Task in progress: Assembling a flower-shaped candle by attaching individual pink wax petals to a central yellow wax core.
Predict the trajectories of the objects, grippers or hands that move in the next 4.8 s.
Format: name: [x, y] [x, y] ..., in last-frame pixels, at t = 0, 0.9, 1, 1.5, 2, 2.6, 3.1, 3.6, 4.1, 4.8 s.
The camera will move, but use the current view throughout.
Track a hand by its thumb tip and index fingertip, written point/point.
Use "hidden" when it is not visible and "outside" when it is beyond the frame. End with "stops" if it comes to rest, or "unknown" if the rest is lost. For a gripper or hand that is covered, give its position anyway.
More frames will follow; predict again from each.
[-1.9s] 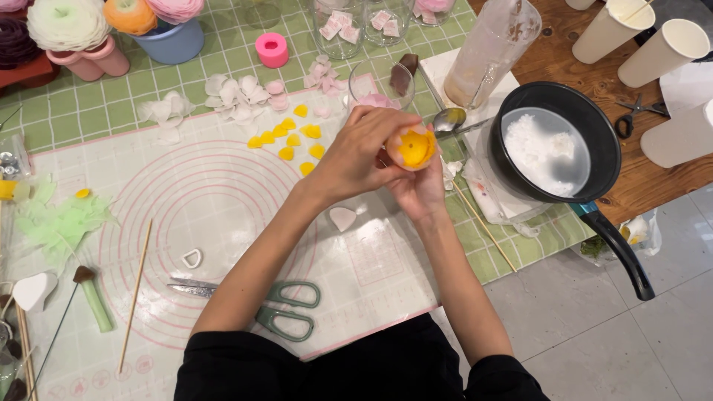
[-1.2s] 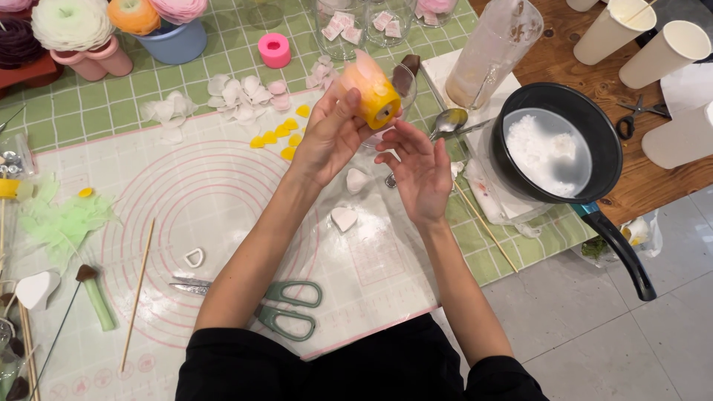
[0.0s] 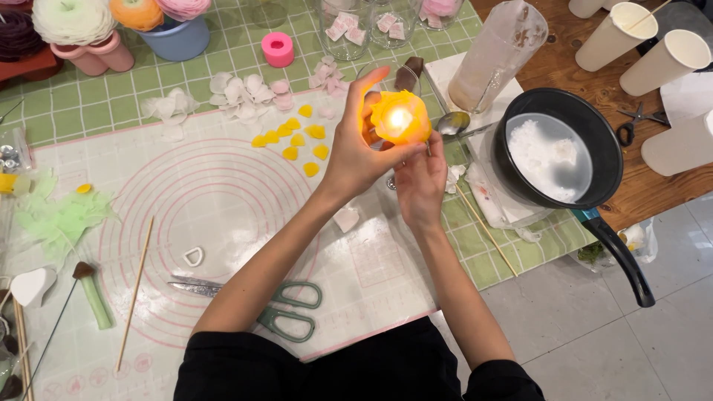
yellow flower candle with pink petals: [400, 119] [402, 137] [402, 139] [403, 136] [416, 147] [401, 141] [411, 140] [429, 154] [445, 154] [455, 147]
left hand: [419, 149]/[384, 71] [402, 173]/[410, 85] [402, 173]/[412, 86] [404, 169]/[411, 87] [419, 176]/[422, 101] [402, 177]/[405, 91] [414, 174]/[416, 96] [386, 87]/[390, 72] [392, 122]/[407, 102] [378, 138]/[392, 110]
right hand: [421, 148]/[419, 127] [410, 150]/[386, 146] [410, 151]/[384, 143] [419, 138]/[389, 125] [437, 139]/[406, 124] [433, 140]/[401, 125] [441, 132]/[394, 118] [445, 135]/[416, 138] [461, 138]/[435, 139] [473, 135]/[448, 129]

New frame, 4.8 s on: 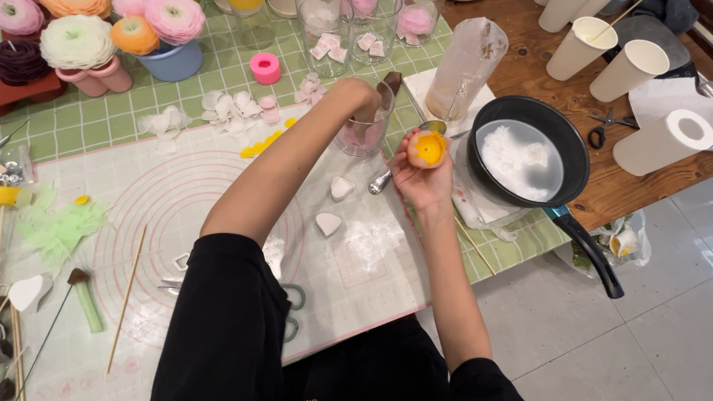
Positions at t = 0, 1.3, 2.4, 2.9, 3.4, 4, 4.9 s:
yellow flower candle with pink petals: [427, 148] [420, 141] [430, 101] [415, 129] [411, 136] stops
pink wax petal: hidden [357, 92] [365, 53] [451, 40] [459, 47] hidden hidden
tall translucent plastic pitcher: [466, 70] [466, 70] [466, 70] [465, 72] [462, 78] [464, 81] [465, 87]
left hand: [355, 142]/[369, 116] [351, 92]/[367, 83] [367, 61]/[384, 50] [433, 36]/[449, 23] [443, 31]/[451, 29] [465, 64]/[470, 61] [464, 62]/[472, 60]
right hand: [444, 135]/[418, 131] [426, 128]/[411, 124] [455, 78]/[432, 82] [437, 107]/[437, 109] [434, 114]/[434, 116] stops

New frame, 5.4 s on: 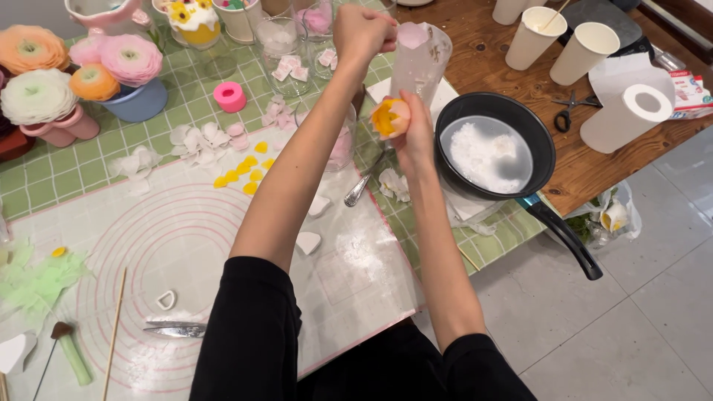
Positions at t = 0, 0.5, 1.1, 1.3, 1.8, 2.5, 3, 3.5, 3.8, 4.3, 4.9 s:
yellow flower candle with pink petals: [391, 117] [387, 146] [364, 159] [365, 158] [360, 164] [353, 168] [355, 170] [361, 163] [356, 152] [360, 153] [349, 150]
pink wax petal: [412, 36] [382, 62] [356, 158] [356, 151] [355, 154] [356, 158] [359, 160] hidden hidden hidden hidden
left hand: [390, 28]/[393, 27] [360, 61]/[365, 54] [337, 153]/[342, 143] [339, 160]/[344, 150] [334, 165]/[341, 151] [340, 157]/[343, 147] [345, 160]/[346, 149] [341, 152]/[347, 127] [353, 191]/[347, 116] [357, 179]/[342, 104] [351, 194]/[339, 109]
right hand: [410, 93]/[400, 90] [412, 121]/[393, 126] [385, 134]/[358, 136] [386, 136]/[364, 138] [376, 137]/[361, 142] [373, 141]/[358, 144] [373, 144]/[358, 145] [379, 144]/[357, 140] [374, 147]/[348, 141] [377, 143]/[348, 139] [388, 140]/[355, 133]

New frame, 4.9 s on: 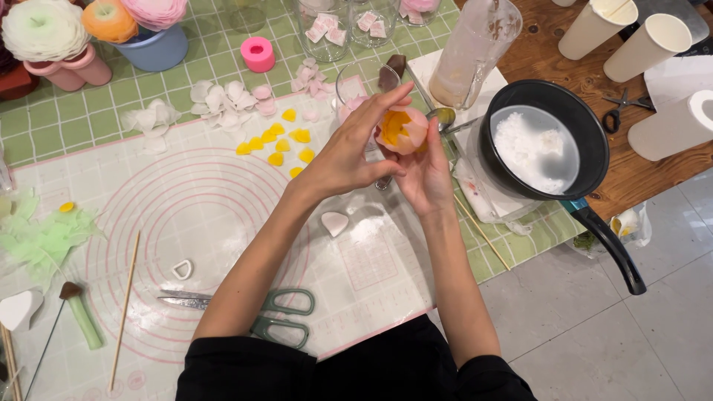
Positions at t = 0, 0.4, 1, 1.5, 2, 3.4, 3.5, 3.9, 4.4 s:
yellow flower candle with pink petals: [401, 129] [405, 137] [397, 135] [399, 135] [415, 135] [459, 96] [458, 91] [440, 107] [423, 132]
pink wax petal: hidden hidden hidden hidden hidden [396, 65] [400, 56] [463, 8] hidden
tall translucent plastic pitcher: [474, 53] [474, 53] [474, 53] [474, 53] [474, 53] [474, 53] [474, 53] [474, 53] [477, 72]
left hand: [400, 177]/[410, 83] [397, 163]/[415, 117] [393, 160]/[413, 126] [400, 161]/[411, 99] [404, 147]/[407, 84] [392, 44]/[396, 45] [392, 34]/[395, 36] outside [490, 35]/[494, 35]
right hand: [439, 122]/[402, 110] [435, 122]/[402, 107] [422, 125]/[400, 109] [426, 126]/[395, 112] [438, 125]/[411, 116] [494, 76]/[470, 69] [490, 75]/[457, 69] [468, 87]/[452, 84] [447, 115]/[442, 108]

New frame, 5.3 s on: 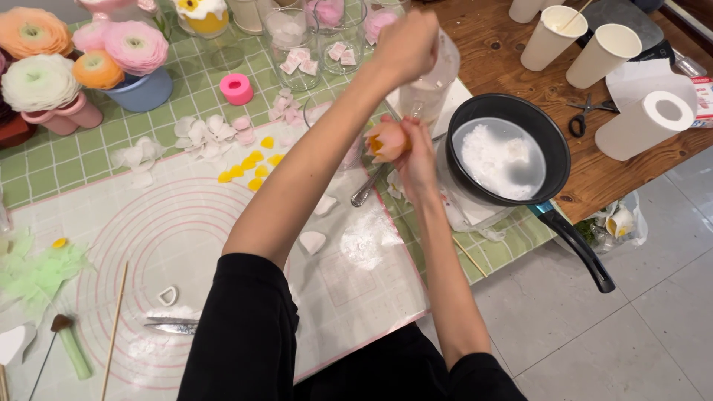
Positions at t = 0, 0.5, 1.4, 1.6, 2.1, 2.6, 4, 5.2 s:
yellow flower candle with pink petals: [387, 141] [395, 126] [371, 164] [369, 163] [370, 168] [363, 166] [376, 156] [367, 167]
pink wax petal: hidden [400, 31] [370, 160] [367, 160] [370, 165] [370, 157] hidden hidden
left hand: [421, 55]/[424, 56] [401, 16]/[405, 19] [347, 167]/[358, 154] [344, 169]/[357, 156] [346, 169]/[358, 163] [358, 160]/[362, 142] [377, 132]/[380, 129] [360, 193]/[365, 141]
right hand: [407, 123]/[403, 118] [419, 107]/[425, 95] [390, 132]/[367, 143] [384, 134]/[368, 142] [378, 141]/[369, 147] [376, 142]/[354, 141] [385, 141]/[359, 135] [396, 135]/[354, 135]

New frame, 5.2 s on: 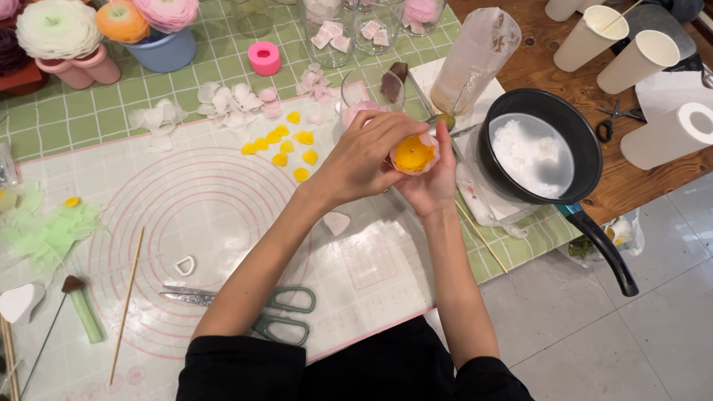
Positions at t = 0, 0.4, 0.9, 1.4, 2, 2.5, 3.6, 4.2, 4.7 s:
yellow flower candle with pink petals: [413, 153] [408, 130] [401, 131] [402, 131] [418, 127] [400, 126] [402, 139] [412, 144] [419, 155]
left hand: [404, 179]/[422, 126] [410, 178]/[400, 88] [410, 172]/[403, 102] [413, 161]/[405, 102] [424, 169]/[412, 93] [425, 148]/[397, 78] [412, 174]/[413, 118] [405, 175]/[415, 112] [428, 184]/[425, 121]
right hand: [444, 124]/[401, 119] [447, 129]/[419, 106] [431, 133]/[419, 103] [433, 136]/[420, 110] [449, 133]/[415, 113] [425, 138]/[395, 119] [414, 139]/[388, 135] [432, 135]/[403, 125] [441, 140]/[414, 125]

